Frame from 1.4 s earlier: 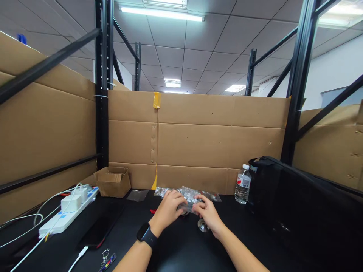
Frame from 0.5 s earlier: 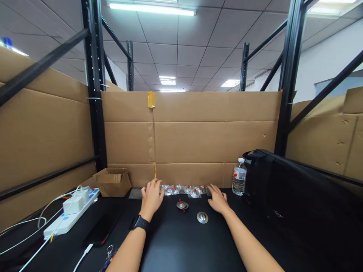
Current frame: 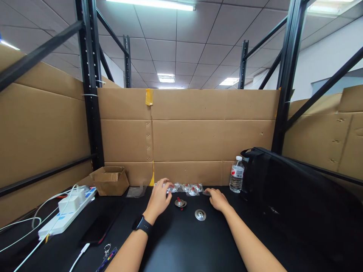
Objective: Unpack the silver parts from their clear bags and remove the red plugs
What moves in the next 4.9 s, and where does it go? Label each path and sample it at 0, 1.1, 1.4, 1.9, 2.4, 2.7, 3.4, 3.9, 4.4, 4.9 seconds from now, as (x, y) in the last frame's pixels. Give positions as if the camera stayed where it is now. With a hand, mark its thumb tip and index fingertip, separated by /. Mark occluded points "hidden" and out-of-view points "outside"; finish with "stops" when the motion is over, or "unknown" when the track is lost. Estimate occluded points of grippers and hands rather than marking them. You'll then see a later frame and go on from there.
clear plastic bag: (207, 192) (188, 206) (187, 206) (185, 199) (190, 205) (187, 203) (184, 195) (184, 195) (181, 186) (131, 189)
left hand: (169, 192)/(174, 187) (188, 205)/(189, 195) (186, 197)/(189, 192) (184, 191)/(186, 189) (188, 197)/(191, 194) (185, 194)/(188, 192) (185, 194)/(188, 192) (185, 193)/(184, 188) (183, 196)/(189, 195) (142, 190)/(142, 180)
right hand: (212, 198)/(205, 192) (191, 195)/(185, 195) (191, 195)/(185, 195) (192, 191)/(193, 195) (194, 191)/(194, 194) (194, 190)/(195, 194) (194, 191)/(195, 195) (192, 194)/(193, 190) (193, 190)/(193, 190) (199, 196)/(195, 189)

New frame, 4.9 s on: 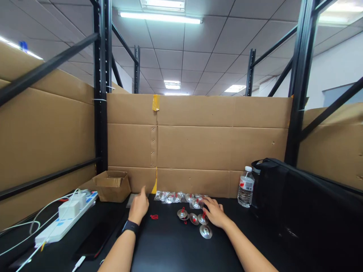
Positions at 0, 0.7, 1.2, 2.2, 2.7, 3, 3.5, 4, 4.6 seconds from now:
clear plastic bag: (197, 202) (210, 205) (212, 208) (201, 224) (196, 210) (195, 212) (196, 207) (141, 190) (140, 201)
clear plastic bag: hidden (197, 205) (197, 205) (197, 205) (197, 205) (197, 205) (197, 205) (197, 205) (205, 203)
left hand: (144, 198)/(145, 187) (153, 197)/(152, 187) (178, 204)/(183, 200) (193, 214)/(194, 215) (189, 203)/(188, 198) (191, 209)/(190, 199) (192, 217)/(197, 213) (140, 199)/(142, 191) (151, 195)/(150, 188)
right hand: (205, 209)/(200, 200) (213, 210)/(209, 204) (217, 211)/(214, 208) (197, 210)/(194, 216) (198, 207)/(197, 203) (198, 210)/(198, 203) (199, 204)/(200, 200) (204, 204)/(199, 199) (213, 213)/(204, 200)

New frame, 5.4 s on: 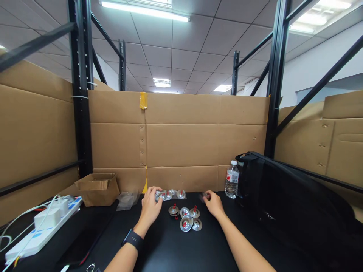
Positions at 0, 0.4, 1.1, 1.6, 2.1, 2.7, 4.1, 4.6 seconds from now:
clear plastic bag: (203, 197) (189, 204) (190, 207) (191, 192) (150, 180) (182, 214) (128, 195) (132, 193)
left hand: (158, 198)/(162, 192) (164, 203)/(169, 198) (177, 207)/(180, 206) (175, 207)/(184, 196) (152, 188)/(154, 185) (176, 200)/(175, 191) (120, 190)/(120, 182) (130, 198)/(127, 187)
right hand: (205, 198)/(204, 196) (190, 200)/(188, 198) (192, 195)/(187, 194) (198, 188)/(194, 185) (193, 192)/(191, 191) (184, 207)/(183, 196) (188, 204)/(187, 196) (189, 199)/(186, 198)

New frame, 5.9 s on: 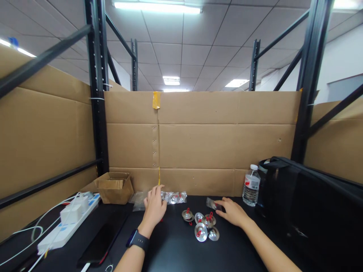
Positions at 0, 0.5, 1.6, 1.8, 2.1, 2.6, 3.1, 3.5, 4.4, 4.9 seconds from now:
clear plastic bag: (212, 204) (219, 206) (207, 218) (207, 218) (208, 224) (207, 224) (203, 218) (203, 208) (201, 207) (181, 194)
silver disc with red plug: hidden hidden hidden hidden (207, 219) (208, 229) (213, 254) stops
left hand: (161, 201)/(164, 187) (172, 207)/(178, 193) (204, 224)/(202, 228) (203, 228)/(204, 219) (196, 227)/(204, 235) (200, 222)/(202, 218) (199, 212)/(199, 212) (199, 213)/(196, 206) (192, 210)/(196, 206) (177, 201)/(182, 198)
right hand: (218, 211)/(215, 203) (224, 208)/(221, 207) (207, 212)/(204, 218) (207, 211)/(205, 219) (208, 209)/(206, 217) (208, 211)/(205, 215) (206, 211)/(202, 205) (208, 208)/(206, 205) (206, 213)/(203, 203) (207, 211)/(204, 201)

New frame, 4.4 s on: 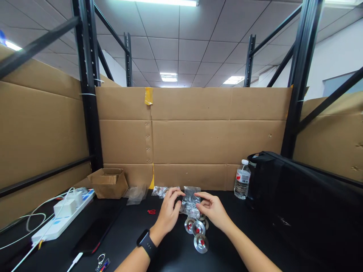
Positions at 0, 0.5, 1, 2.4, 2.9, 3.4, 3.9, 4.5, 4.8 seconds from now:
clear plastic bag: (191, 200) (171, 189) (139, 192) (135, 193) (135, 193) (135, 193) (135, 193) hidden hidden
clear plastic bag: (175, 191) (175, 191) (175, 191) (188, 197) (193, 196) (191, 204) (192, 205) (153, 178) (140, 190)
left hand: (181, 202)/(186, 199) (168, 195)/(173, 192) (140, 190)/(137, 188) (186, 206)/(187, 213) (187, 208)/(190, 200) (192, 227)/(194, 202) (189, 215)/(194, 218) (154, 186)/(156, 185) (136, 187)/(135, 183)
right hand: (195, 205)/(193, 196) (196, 203)/(194, 195) (197, 207)/(194, 198) (195, 196)/(192, 200) (202, 194)/(198, 191) (199, 195)/(199, 189) (194, 206)/(195, 194) (203, 195)/(201, 189) (203, 198)/(199, 191)

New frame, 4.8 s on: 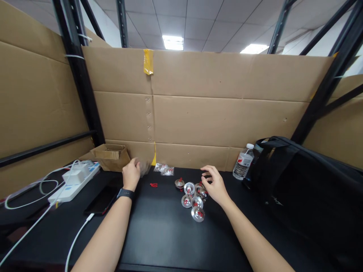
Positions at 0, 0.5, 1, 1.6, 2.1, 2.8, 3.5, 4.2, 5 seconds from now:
clear plastic bag: (167, 171) (167, 171) (169, 173) (191, 187) (195, 193) (196, 193) (193, 178) (140, 166) (135, 167)
left hand: (139, 163)/(138, 159) (165, 175)/(167, 166) (169, 175)/(169, 173) (187, 180)/(191, 182) (190, 182)/(194, 182) (191, 186)/(191, 189) (191, 192)/(190, 176) (136, 161)/(137, 157) (165, 174)/(164, 168)
right hand: (203, 178)/(201, 171) (202, 180)/(198, 171) (200, 183)/(195, 174) (194, 185)/(193, 181) (195, 186)/(194, 187) (199, 182)/(198, 183) (198, 179)/(199, 175) (196, 186)/(196, 174) (193, 195)/(192, 176)

